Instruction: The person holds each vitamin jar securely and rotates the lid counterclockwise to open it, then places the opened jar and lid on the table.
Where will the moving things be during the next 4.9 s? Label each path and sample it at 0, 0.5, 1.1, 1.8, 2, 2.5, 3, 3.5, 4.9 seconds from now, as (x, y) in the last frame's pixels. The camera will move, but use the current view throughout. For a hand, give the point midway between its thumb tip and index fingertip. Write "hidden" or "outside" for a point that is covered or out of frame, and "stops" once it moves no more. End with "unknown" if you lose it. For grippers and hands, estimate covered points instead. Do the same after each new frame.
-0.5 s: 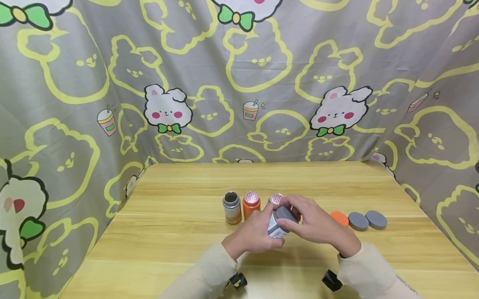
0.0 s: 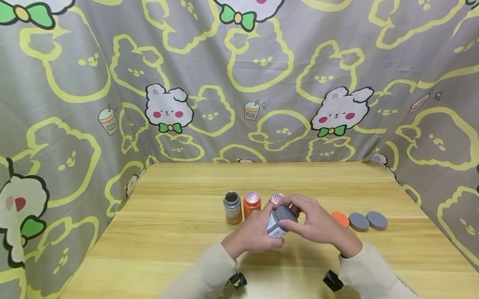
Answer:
gray jar lid: (286, 216) (286, 218) (285, 216) (285, 218) (285, 216) (285, 216) (286, 216) (287, 216) (305, 207)
right hand: (279, 217) (279, 216) (281, 211) (280, 215) (280, 212) (280, 214) (278, 215) (278, 215) (295, 205)

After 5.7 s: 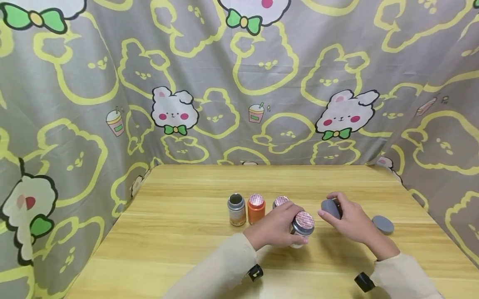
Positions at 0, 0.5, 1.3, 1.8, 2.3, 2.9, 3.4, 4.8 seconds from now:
gray vitamin jar with white label: (302, 228) (307, 225) (313, 222) (315, 222) stops
gray jar lid: (331, 209) (345, 207) (366, 210) (378, 210) (388, 211) (396, 213) (400, 217) (399, 221)
left hand: (309, 229) (312, 225) (316, 222) (318, 220) (318, 220) (322, 219) (322, 221) (323, 224)
right hand: (325, 206) (340, 205) (362, 207) (374, 206) (385, 206) (395, 207) (400, 211) (398, 217)

